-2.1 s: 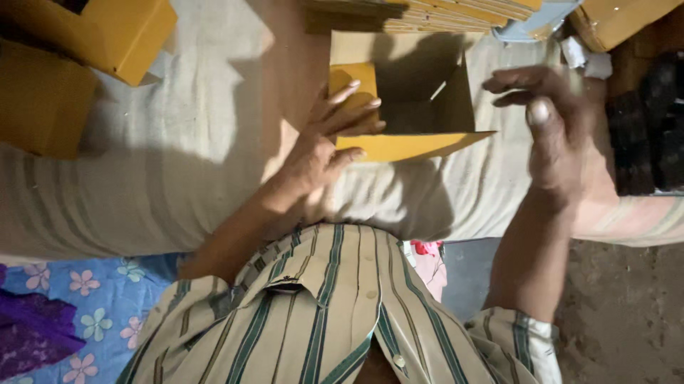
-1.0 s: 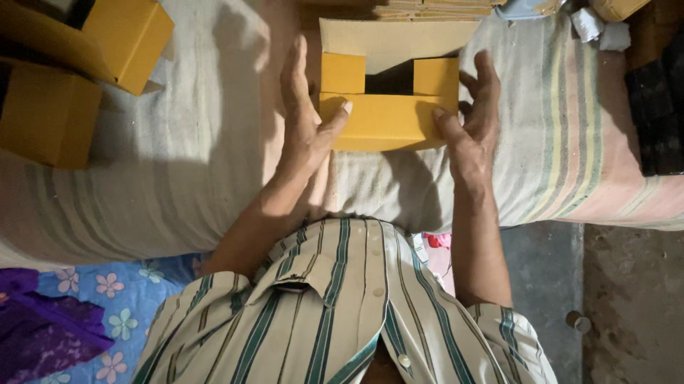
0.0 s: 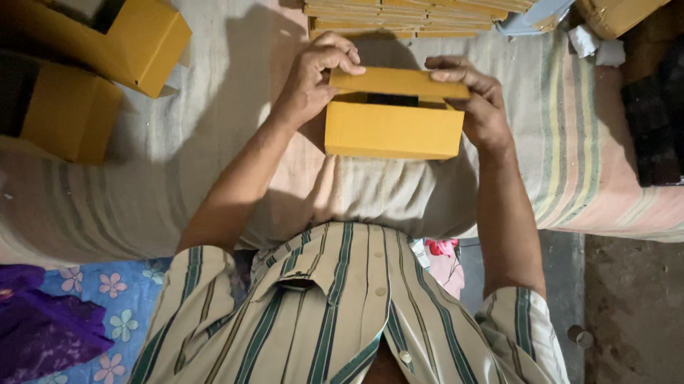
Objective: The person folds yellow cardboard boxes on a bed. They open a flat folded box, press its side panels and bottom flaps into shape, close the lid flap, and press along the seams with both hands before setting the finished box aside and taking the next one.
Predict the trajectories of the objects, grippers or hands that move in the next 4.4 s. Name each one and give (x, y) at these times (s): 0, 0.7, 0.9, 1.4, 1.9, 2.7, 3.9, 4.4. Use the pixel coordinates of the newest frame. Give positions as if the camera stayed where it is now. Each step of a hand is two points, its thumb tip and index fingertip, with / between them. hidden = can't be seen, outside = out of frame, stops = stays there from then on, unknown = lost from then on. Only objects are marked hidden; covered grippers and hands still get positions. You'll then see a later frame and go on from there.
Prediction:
yellow cardboard box: (395, 109) (402, 112) (402, 111) (386, 110) (388, 112) (380, 116) (384, 112) (388, 112)
left hand: (351, 79)/(358, 72) (391, 115)/(374, 69) (387, 98)/(379, 54) (377, 97)/(373, 51) (366, 74)/(354, 68) (351, 72)/(343, 71) (383, 70)/(380, 67) (416, 72)/(405, 78)
right hand: (447, 93)/(434, 76) (450, 98)/(436, 68) (475, 78)/(439, 60) (391, 80)/(402, 42) (378, 82)/(395, 66) (398, 80)/(410, 78) (416, 81)/(423, 76) (428, 73)/(443, 67)

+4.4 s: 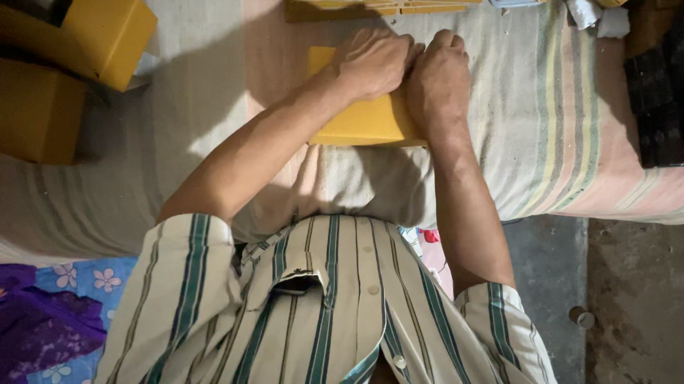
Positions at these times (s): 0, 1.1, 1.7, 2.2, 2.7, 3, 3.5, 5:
yellow cardboard box: (376, 96) (375, 98) (379, 95) (378, 92) (378, 94) (379, 93) (377, 91) (391, 95)
left hand: (405, 52)/(394, 59) (345, 150)/(341, 83) (356, 121)/(359, 97) (369, 148)/(349, 86) (351, 82)/(310, 31) (341, 75)/(325, 54) (343, 65)/(333, 41) (382, 71)/(370, 33)
right hand: (417, 53)/(433, 46) (352, 143)/(370, 81) (377, 128)/(388, 98) (381, 136)/(415, 102) (429, 88)/(452, 40) (442, 87)/(436, 57) (385, 58)/(393, 53) (409, 74)/(433, 36)

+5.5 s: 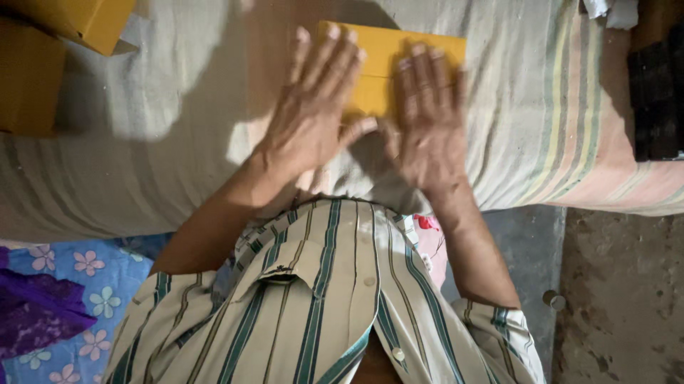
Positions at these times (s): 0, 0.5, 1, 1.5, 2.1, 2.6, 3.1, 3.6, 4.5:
left hand: (365, 118)/(354, 50) (331, 129)/(328, 63) (362, 122)/(342, 66) (362, 50)/(344, 8) (330, 33)/outside (328, 22)/outside (363, 45)/outside (373, 46)/(344, 25) (344, 42)/(329, 4)
right hand: (392, 113)/(414, 61) (428, 111)/(433, 85) (401, 123)/(431, 89) (412, 54)/(440, 15) (447, 46)/outside (425, 52)/(472, 2) (414, 49)/(455, 4) (418, 46)/(446, 40) (433, 45)/(464, 7)

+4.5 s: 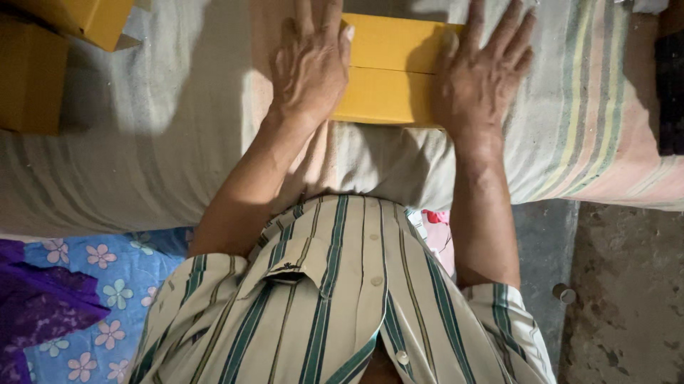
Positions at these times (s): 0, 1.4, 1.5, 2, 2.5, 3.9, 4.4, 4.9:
left hand: (351, 32)/outside (365, 55)/outside (339, 50)/outside (369, 25)/outside (382, 20)/(371, 4) (335, 85)/(339, 55) (343, 55)/(331, 56) (357, 123)/(336, 46)
right hand: (445, 34)/outside (422, 58)/(466, 9) (453, 59)/(501, 13) (388, 26)/(401, 12) (403, 27)/(419, 20) (421, 92)/(453, 41) (445, 52)/(470, 40) (427, 125)/(461, 75)

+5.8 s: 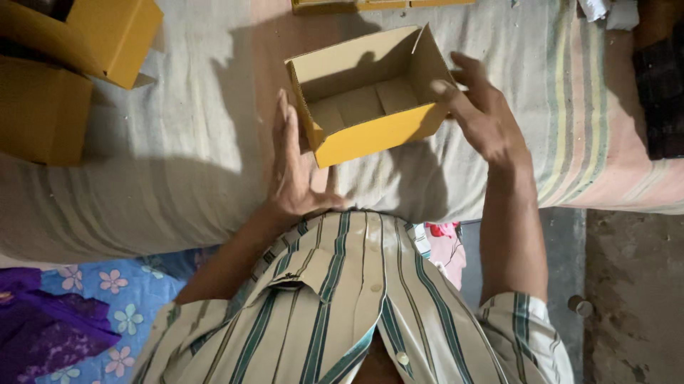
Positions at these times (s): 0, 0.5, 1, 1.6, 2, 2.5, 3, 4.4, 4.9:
yellow cardboard box: (370, 96) (384, 93) (380, 91) (381, 89) (377, 90) (368, 95) (368, 95) (366, 101) (374, 97)
left hand: (348, 207)/(293, 109) (355, 150)/(309, 75) (354, 144)/(344, 96) (374, 131)/(369, 93) (408, 52)/(406, 89) (426, 71)/(409, 88) (418, 62)/(400, 55) (321, 121)/(293, 79) (341, 81)/(315, 36)
right hand: (452, 87)/(457, 65) (452, 122)/(447, 90) (441, 113)/(450, 72) (421, 132)/(453, 83) (415, 133)/(445, 82) (409, 137)/(425, 95) (418, 129)/(418, 112) (416, 119)/(449, 75) (416, 69)/(418, 61)

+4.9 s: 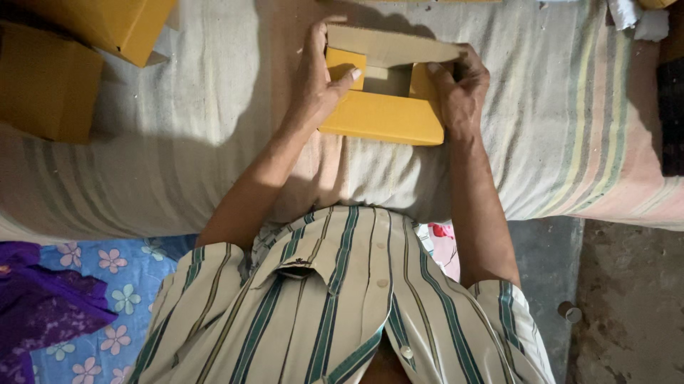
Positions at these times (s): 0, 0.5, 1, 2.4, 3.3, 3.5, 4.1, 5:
yellow cardboard box: (388, 92) (388, 99) (381, 96) (394, 102) (396, 102) (401, 100) stops
left hand: (356, 73)/(334, 23) (352, 91)/(351, 57) (335, 80)/(332, 41) (365, 64)/(348, 42) (345, 71)/(342, 55) (351, 62)/(351, 46) (352, 57)/(354, 47) (399, 52)/(386, 45)
right hand: (433, 65)/(436, 57) (445, 101)/(427, 78) (381, 82)/(422, 40) (417, 83)/(446, 50) (419, 95)/(445, 61) (380, 83)/(404, 51) (417, 59)/(426, 44) (417, 58)/(429, 53)

